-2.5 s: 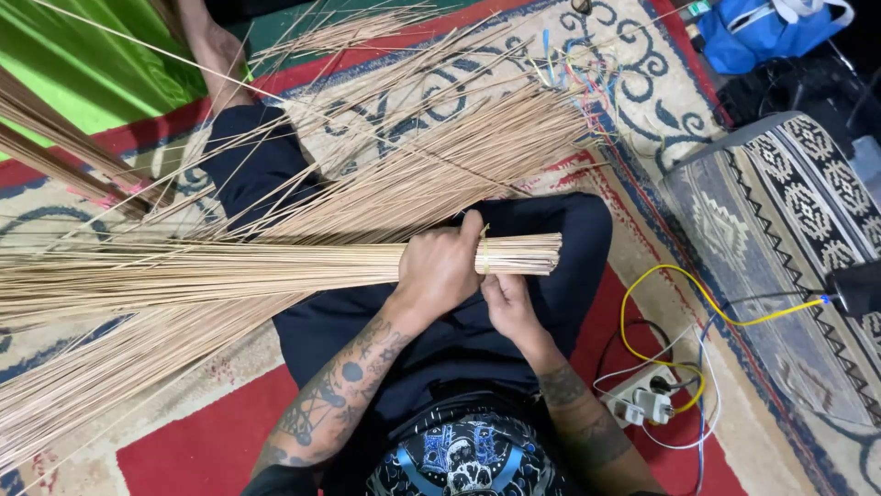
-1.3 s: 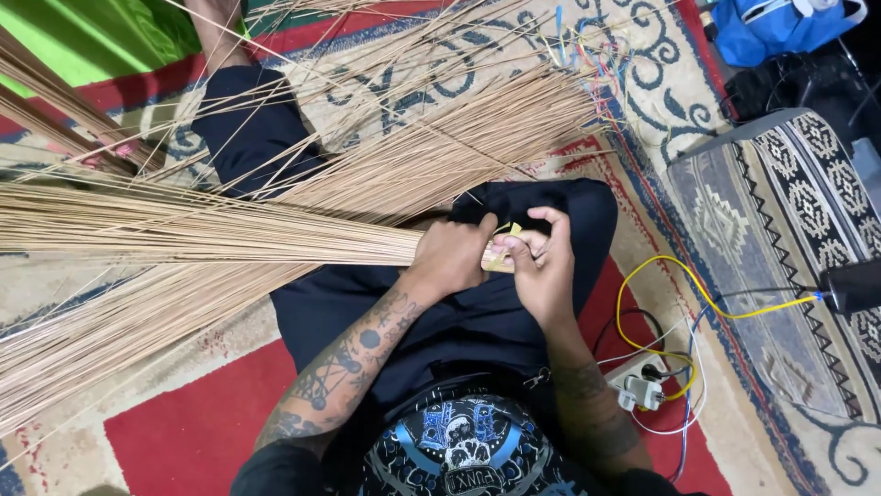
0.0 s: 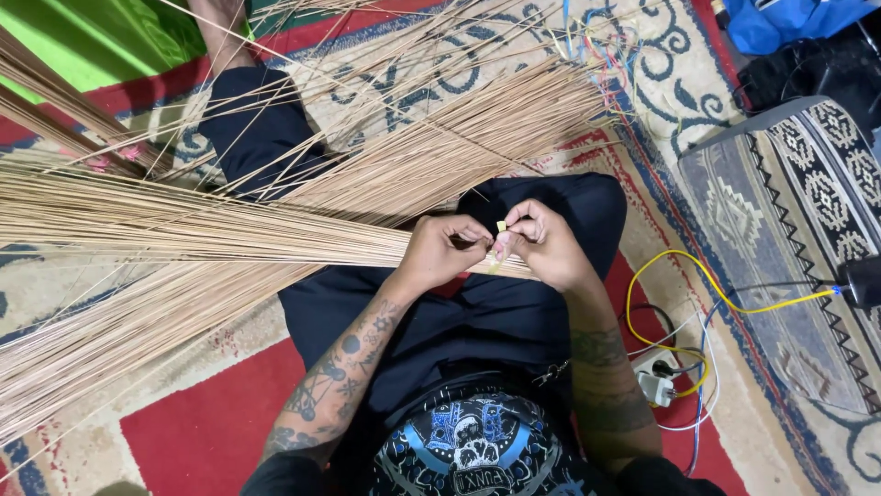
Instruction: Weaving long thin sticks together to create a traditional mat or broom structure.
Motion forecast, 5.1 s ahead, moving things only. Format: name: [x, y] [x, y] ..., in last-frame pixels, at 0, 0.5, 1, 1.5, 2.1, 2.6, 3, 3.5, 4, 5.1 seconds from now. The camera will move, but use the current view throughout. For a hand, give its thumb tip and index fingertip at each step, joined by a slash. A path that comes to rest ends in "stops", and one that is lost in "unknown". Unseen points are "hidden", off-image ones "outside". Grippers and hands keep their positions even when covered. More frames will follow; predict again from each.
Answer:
bundle of thin sticks tied with yellow string: [275, 231] [264, 230] [263, 227] [253, 228] [209, 227] [314, 295] [340, 295] [340, 293] [323, 294] [320, 298]
left hand: [483, 248]/[487, 239] [489, 241]/[494, 239] [477, 243]/[493, 226] [486, 251]/[477, 257] [390, 252]/[392, 234] [461, 266]/[457, 251] [555, 245]/[566, 210] [568, 237]/[566, 236] [529, 244]/[527, 244] [537, 250]/[531, 252]
right hand: [500, 236]/[502, 223] [494, 248]/[486, 241] [494, 243]/[486, 243] [491, 250]/[484, 245] [506, 254]/[500, 239] [582, 224]/[570, 221] [590, 253]/[573, 259] [582, 241]/[567, 237] [557, 277]/[541, 277] [548, 277]/[557, 280]

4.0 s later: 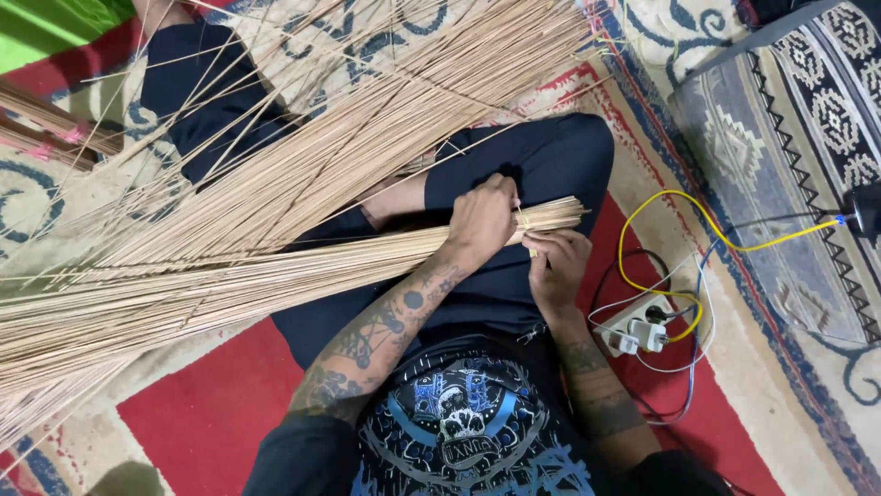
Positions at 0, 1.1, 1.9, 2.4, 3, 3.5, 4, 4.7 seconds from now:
right hand: [539, 240]/[523, 241] [533, 240]/[544, 242] [521, 254]/[529, 264] [529, 250]/[533, 249] [527, 245]/[527, 242] [526, 246]/[528, 248] [520, 248]/[518, 253] [522, 233]/[517, 223]

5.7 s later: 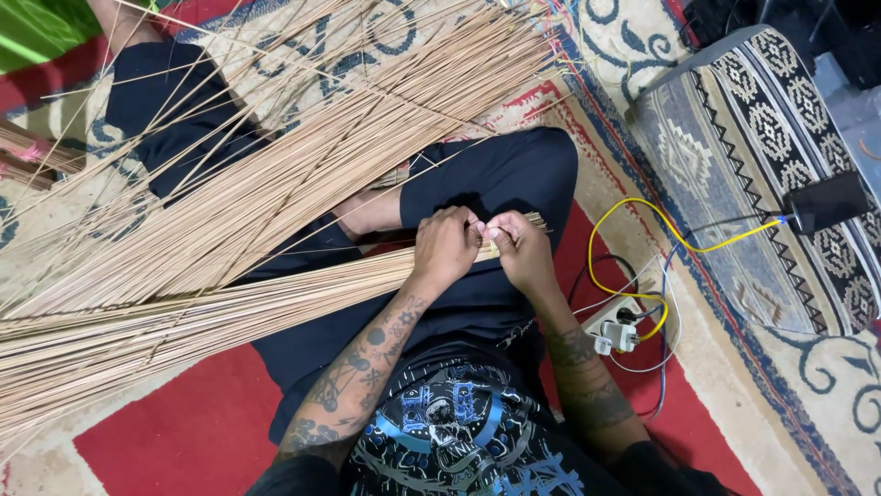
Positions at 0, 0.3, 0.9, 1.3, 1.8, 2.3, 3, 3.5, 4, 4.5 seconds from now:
left hand: [476, 226]/[472, 232] [476, 226]/[474, 232] [477, 226]/[475, 233] [489, 224]/[487, 231] [483, 230]/[488, 220] [493, 245]/[485, 251] [486, 238]/[492, 232] stops
right hand: [490, 234]/[486, 227] [489, 233]/[487, 226] [498, 239]/[500, 230] [494, 242]/[496, 224] [500, 237]/[495, 227] [502, 242]/[497, 228] [501, 236]/[499, 225] [500, 239]/[499, 228] [503, 240]/[499, 231] [500, 236]/[503, 221]

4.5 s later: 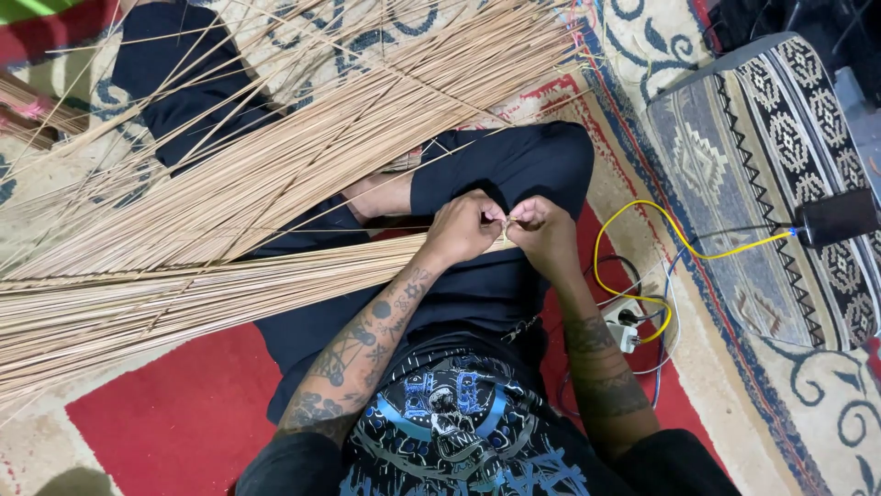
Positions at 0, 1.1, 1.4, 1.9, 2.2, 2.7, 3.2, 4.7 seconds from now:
bundle of thin sticks tied with yellow string: [282, 287] [281, 290] [282, 290] [282, 290] [283, 288] [282, 288] [280, 284] [289, 246]
left hand: [500, 230]/[499, 225] [496, 232]/[503, 226] [496, 235]/[500, 228] [496, 234]/[501, 227] [487, 226]/[497, 224] [498, 228]/[501, 225] [489, 225]/[491, 221] [504, 285]/[501, 275]
right hand: [510, 230]/[513, 216] [506, 233]/[507, 215] [508, 236]/[509, 225] [504, 240]/[509, 225] [506, 236]/[510, 220] [503, 234]/[507, 224] [495, 238]/[498, 233] [473, 208]/[483, 203]

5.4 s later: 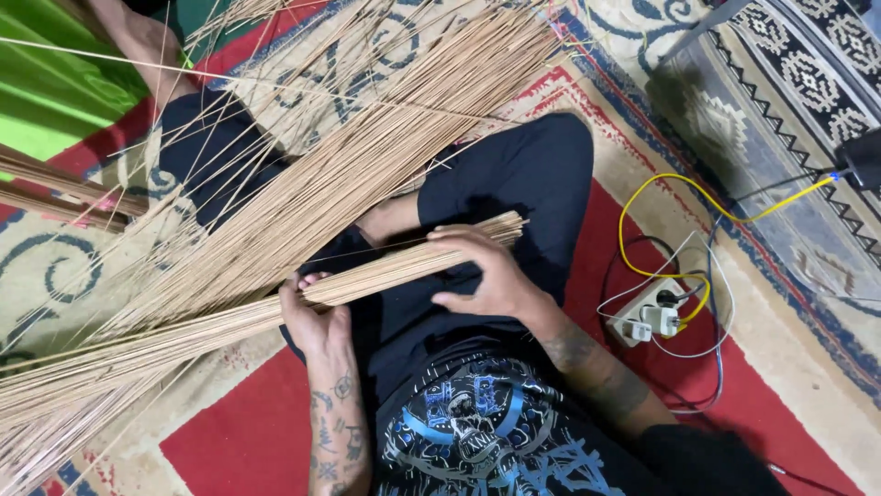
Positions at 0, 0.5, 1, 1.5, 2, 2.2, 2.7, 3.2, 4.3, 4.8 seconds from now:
bundle of thin sticks tied with yellow string: [268, 313] [274, 316] [255, 312] [234, 316] [239, 309] [241, 307] [240, 313] [229, 308] [237, 302] [240, 304]
left hand: [293, 272]/[293, 290] [286, 280]/[291, 295] [287, 278]/[292, 291] [276, 279]/[280, 295] [313, 275]/[310, 290] [324, 275]/[322, 291] [326, 281]/[322, 295] [321, 281]/[338, 287] [422, 287]/[424, 289] [421, 292]/[423, 289]
right hand: [432, 300]/[430, 246] [522, 194]/[477, 176] [507, 197]/[449, 178] [613, 196]/[562, 154] [434, 306]/[429, 260] [427, 307]/[417, 263] [423, 291]/[428, 284] [425, 285]/[429, 274] [438, 291]/[441, 288] [440, 291]/[441, 288]

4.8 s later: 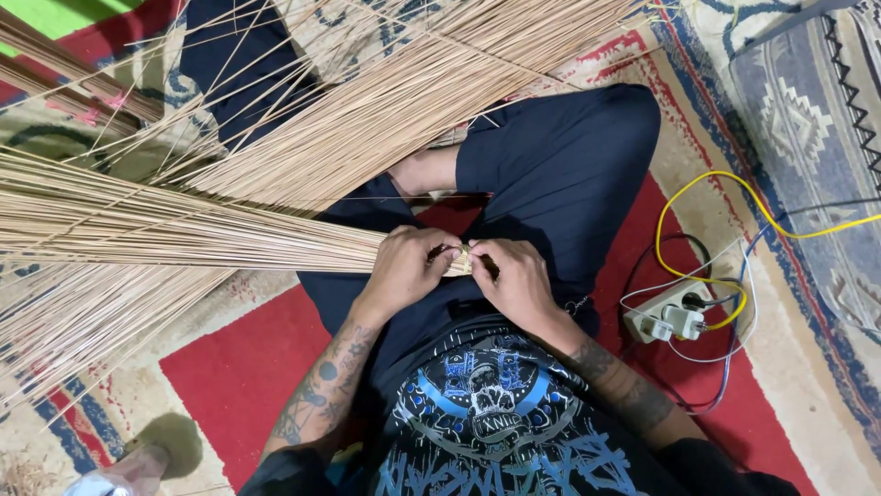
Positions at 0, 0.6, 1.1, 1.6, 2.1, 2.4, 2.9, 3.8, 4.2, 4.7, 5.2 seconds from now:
bundle of thin sticks tied with yellow string: [262, 237] [262, 237] [263, 238] [263, 238] [266, 235] [265, 237] [266, 238] [266, 239] [261, 238] [205, 234] [189, 242]
left hand: [452, 254]/[454, 251] [455, 249]/[456, 253] [461, 246]/[465, 248] [458, 256]/[460, 242] [458, 252]/[460, 246] [459, 254]/[458, 249] [460, 251]/[457, 253] [454, 239]/[465, 218] [465, 232]/[462, 232] [377, 274]/[379, 235] [422, 260]/[413, 196]
right hand: [471, 256]/[474, 253] [474, 255]/[474, 252] [471, 258]/[472, 249] [467, 244]/[462, 239] [470, 240]/[465, 236] [476, 239]/[472, 233] [474, 235]/[472, 232] [479, 253]/[471, 240] [462, 269]/[472, 240] [459, 286]/[462, 210] [442, 242]/[450, 214]

